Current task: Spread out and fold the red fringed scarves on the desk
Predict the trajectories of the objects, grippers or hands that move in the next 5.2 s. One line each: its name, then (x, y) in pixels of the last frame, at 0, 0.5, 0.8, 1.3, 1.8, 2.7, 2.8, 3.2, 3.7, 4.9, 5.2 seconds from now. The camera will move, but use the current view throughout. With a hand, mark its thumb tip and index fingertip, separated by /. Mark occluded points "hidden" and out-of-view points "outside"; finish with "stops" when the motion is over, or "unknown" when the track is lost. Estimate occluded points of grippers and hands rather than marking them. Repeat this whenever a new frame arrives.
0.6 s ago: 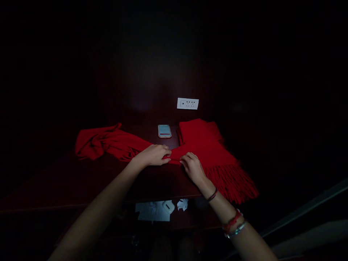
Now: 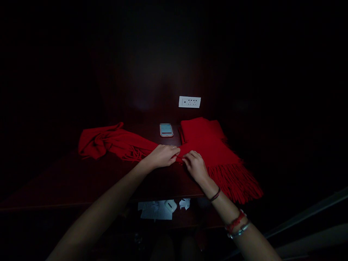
left hand: (175, 157)/(175, 156) (173, 157)/(172, 159) (174, 154)/(173, 156) (175, 157)/(175, 158) (164, 152)/(169, 151) (158, 158)/(159, 158) (157, 159)/(158, 159) (157, 156)/(157, 157) (155, 155)/(156, 156) (158, 145)/(162, 148) (165, 151)/(165, 150)
right hand: (184, 158)/(182, 159) (183, 158)/(182, 159) (183, 157)/(181, 155) (180, 160)/(181, 159) (182, 159)/(183, 161) (175, 159)/(173, 160) (176, 159)/(174, 160) (175, 158)/(173, 159) (176, 157)/(174, 159) (179, 149)/(177, 150) (182, 144)/(181, 145)

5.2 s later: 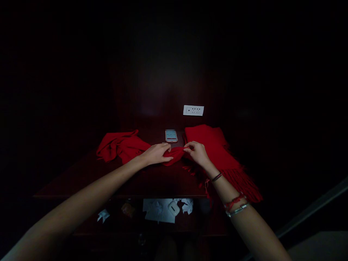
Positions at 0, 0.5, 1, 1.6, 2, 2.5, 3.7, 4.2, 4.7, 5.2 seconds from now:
red fringed scarf: (162, 156) (166, 153) (163, 151) (155, 144) (156, 147) (160, 165) (165, 162) (165, 162) (169, 163) (169, 164)
left hand: (170, 154)/(170, 153) (171, 151)/(173, 148) (150, 144)/(155, 142) (136, 132)/(141, 131) (132, 134)/(136, 134) (163, 150)/(161, 152) (177, 151)/(176, 149) (181, 150)/(177, 147) (184, 149)/(182, 147) (182, 146)/(179, 147)
right hand: (185, 149)/(184, 149) (185, 145)/(184, 144) (186, 147)/(185, 147) (184, 152)/(183, 153) (187, 152)/(186, 152) (180, 175)/(179, 176) (181, 175)/(178, 176) (181, 175)/(177, 175) (198, 144)/(196, 144) (197, 143)/(197, 143)

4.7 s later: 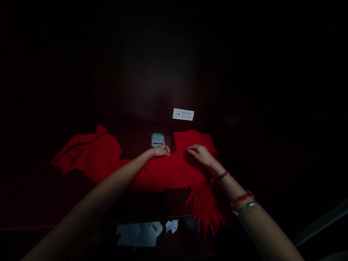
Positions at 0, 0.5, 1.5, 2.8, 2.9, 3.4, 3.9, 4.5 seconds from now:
red fringed scarf: (152, 173) (154, 173) (147, 170) (153, 167) (153, 167) (151, 168) (146, 168) (142, 169)
left hand: (171, 156)/(169, 154) (170, 152)/(166, 154) (149, 156)/(149, 150) (151, 178)/(150, 177) (150, 178)/(150, 178) (140, 181)/(139, 180) (130, 180)/(130, 180) (121, 182)/(122, 181)
right hand: (187, 152)/(185, 152) (186, 150)/(186, 150) (182, 150)/(181, 147) (178, 176)/(179, 177) (178, 176)/(179, 178) (179, 182)/(179, 182) (154, 184)/(152, 183) (154, 187)/(152, 187)

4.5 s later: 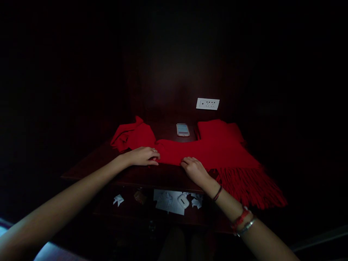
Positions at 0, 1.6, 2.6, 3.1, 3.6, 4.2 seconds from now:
left hand: (159, 160)/(158, 160) (151, 156)/(153, 156) (139, 156)/(141, 158) (155, 162)/(155, 162) (157, 164)/(154, 164) (164, 156)/(167, 150)
right hand: (184, 167)/(182, 167) (171, 165)/(171, 162) (171, 164)/(171, 165) (169, 164)/(169, 165) (169, 164)/(169, 166) (173, 163)/(174, 153)

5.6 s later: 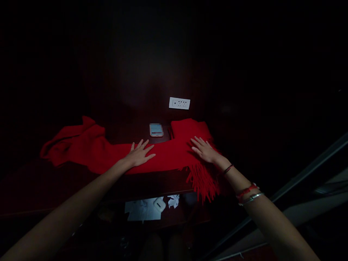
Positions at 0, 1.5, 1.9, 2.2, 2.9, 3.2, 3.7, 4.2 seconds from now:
red fringed scarf: (148, 158) (139, 155) (137, 152) (137, 153) (138, 155) (138, 155) (139, 155) (140, 157)
left hand: (156, 155)/(154, 146) (109, 171)/(119, 167) (118, 164)/(121, 163) (116, 165)/(120, 164) (111, 172)/(114, 174) (119, 173)/(121, 172) (117, 174)/(118, 176) (121, 172)/(131, 174)
right hand: (193, 147)/(192, 139) (154, 168)/(153, 170) (136, 164)/(137, 165) (140, 163)/(141, 165) (137, 171)/(139, 172) (136, 172)/(137, 173) (138, 172)/(139, 174) (145, 174)/(141, 173)

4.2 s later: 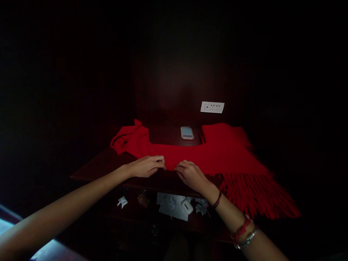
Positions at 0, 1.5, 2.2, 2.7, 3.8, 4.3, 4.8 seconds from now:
red fringed scarf: (174, 156) (175, 152) (205, 147) (190, 150) (192, 152) (179, 138) (179, 152)
left hand: (159, 166)/(166, 170) (181, 144)/(179, 144) (231, 124)/(232, 121) (240, 140)/(242, 138) (157, 150)/(147, 136) (142, 119)/(146, 113) (178, 147)/(177, 140)
right hand: (177, 172)/(174, 170) (183, 164)/(180, 164) (257, 152)/(247, 147) (269, 171)/(258, 165) (226, 168)/(222, 164) (227, 166)/(226, 167) (228, 167)/(222, 165)

